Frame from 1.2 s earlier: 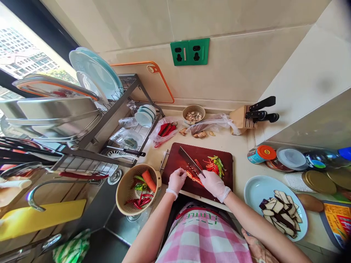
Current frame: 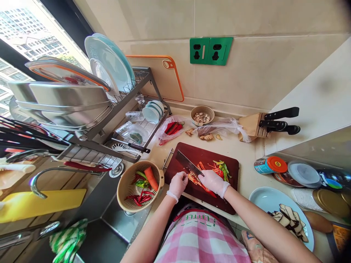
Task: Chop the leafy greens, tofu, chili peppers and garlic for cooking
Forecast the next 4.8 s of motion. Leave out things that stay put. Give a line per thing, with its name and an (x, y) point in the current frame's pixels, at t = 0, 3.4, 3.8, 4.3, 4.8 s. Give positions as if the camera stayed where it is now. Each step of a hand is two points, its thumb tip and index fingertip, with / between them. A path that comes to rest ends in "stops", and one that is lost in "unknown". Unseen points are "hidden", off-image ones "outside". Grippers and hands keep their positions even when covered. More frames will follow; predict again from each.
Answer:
steel cleaver with black handle: (189, 164) (228, 197) (214, 173) stops
sliced red chili peppers: (196, 180) (195, 194) (203, 183) (201, 179) (200, 178)
left hand: (186, 177)/(187, 179) outside (201, 198)/(204, 189) (203, 148)/(203, 143) (204, 149)/(207, 146)
right hand: (200, 175)/(201, 178) (228, 214)/(234, 216) (225, 190)/(222, 187) (220, 186)/(217, 186) (219, 187)/(218, 188)

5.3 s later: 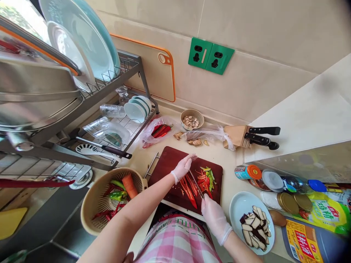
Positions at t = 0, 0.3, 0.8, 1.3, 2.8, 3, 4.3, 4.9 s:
steel cleaver with black handle: (196, 183) (197, 182) (194, 184) (194, 184) (194, 186) (192, 191) (191, 192) (187, 188)
left hand: (193, 159)/(196, 154) (195, 157)/(198, 153) (189, 162)/(193, 156) (189, 160)/(193, 156) (193, 163)/(196, 158) (190, 165)/(193, 159) (188, 195)/(189, 198) (190, 194)/(192, 197)
right hand: (205, 198)/(203, 199) (205, 197)/(204, 197) (203, 202)/(201, 205) (204, 200)/(203, 203) (201, 207)/(200, 209) (201, 211)/(200, 215) (202, 213)/(201, 217) (198, 206)/(196, 209)

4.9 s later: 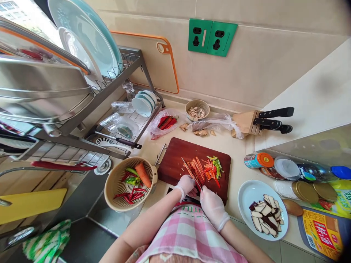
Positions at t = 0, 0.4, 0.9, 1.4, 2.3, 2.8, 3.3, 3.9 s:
steel cleaver with black handle: (194, 176) (198, 177) (194, 176) (195, 169) (197, 179) (194, 176) (197, 179) (198, 180)
left hand: (197, 182)/(199, 184) (196, 184)/(198, 186) (196, 181)/(199, 185) (197, 183)/(200, 188) (198, 184)/(199, 188) (199, 186)/(200, 192) (189, 157)/(192, 151) (189, 158)/(193, 151)
right hand: (204, 192)/(203, 195) (209, 196)/(209, 201) (204, 192)/(204, 195) (204, 185)/(203, 188) (208, 195)/(207, 199) (203, 192)/(204, 195) (205, 192)/(205, 196) (208, 194)/(209, 200)

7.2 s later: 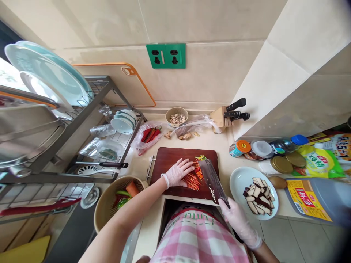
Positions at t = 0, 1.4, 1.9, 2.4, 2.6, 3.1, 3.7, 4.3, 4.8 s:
steel cleaver with black handle: (212, 180) (202, 174) (197, 171) (187, 166) (196, 161) (189, 167) (185, 171) (187, 167) (176, 172)
sliced red chili peppers: (191, 180) (188, 171) (187, 173) (185, 174) (192, 169) (188, 171) (182, 175) (179, 177) (192, 170)
left hand: (188, 186)/(195, 168) (196, 187)/(186, 170) (185, 179)/(184, 174) (185, 177)/(185, 177) (190, 174)/(190, 173) (186, 177)/(186, 176) (180, 181)/(181, 180) (176, 183)/(175, 177) (175, 182)/(177, 184)
right hand: (219, 198)/(220, 206) (210, 192)/(207, 193) (207, 191)/(205, 186) (197, 180)/(197, 182) (204, 177)/(204, 179) (198, 182)/(199, 185) (196, 184)/(196, 188) (194, 181)/(195, 185) (186, 186)/(188, 190)

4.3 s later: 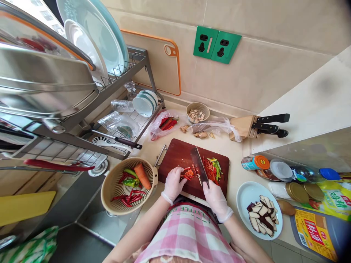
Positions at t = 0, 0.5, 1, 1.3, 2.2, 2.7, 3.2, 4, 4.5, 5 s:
steel cleaver with black handle: (199, 165) (186, 167) (230, 171) (219, 173) (225, 187) (228, 190) (228, 189) (207, 180) (193, 177) (191, 182)
sliced red chili peppers: (189, 173) (203, 170) (205, 171) (207, 172) (212, 175) (211, 178) (214, 181) (197, 176) (202, 171) (202, 171)
left hand: (184, 178)/(185, 171) (184, 176)/(185, 179) (192, 175)/(196, 170) (194, 169)/(199, 164) (200, 172)/(202, 164) (208, 169)/(209, 169) (213, 172)/(211, 173) (188, 180)/(190, 180) (177, 164)/(179, 158) (180, 165)/(183, 160)
right hand: (204, 182)/(203, 186) (195, 184)/(195, 188) (232, 191)/(230, 192) (222, 192)/(220, 193) (227, 206)/(227, 212) (229, 209)/(230, 216) (229, 209)/(230, 216) (218, 199)/(216, 203) (210, 185)/(210, 189) (208, 189)/(207, 191)

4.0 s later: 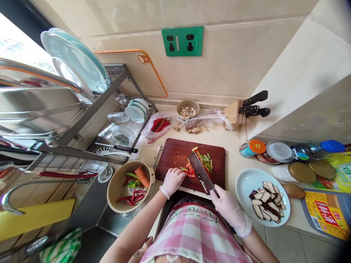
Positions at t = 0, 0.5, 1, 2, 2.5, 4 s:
steel cleaver with black handle: (201, 172) (186, 172) (187, 177) (216, 168) (219, 176) (266, 202)
sliced red chili peppers: (190, 170) (193, 165) (193, 165) (199, 168) (203, 169) (265, 201)
sliced green chili peppers: (207, 161) (207, 161) (207, 161) (206, 163) (205, 162) (261, 181)
left hand: (184, 176)/(186, 175) (168, 161)/(171, 155) (171, 162)/(175, 157) (193, 155)/(197, 153) (205, 173)/(199, 155) (263, 191)/(271, 185)
right hand: (212, 190)/(211, 194) (203, 177)/(204, 181) (203, 182)/(203, 184) (223, 186)/(221, 189) (219, 193)/(219, 198) (252, 212)/(249, 216)

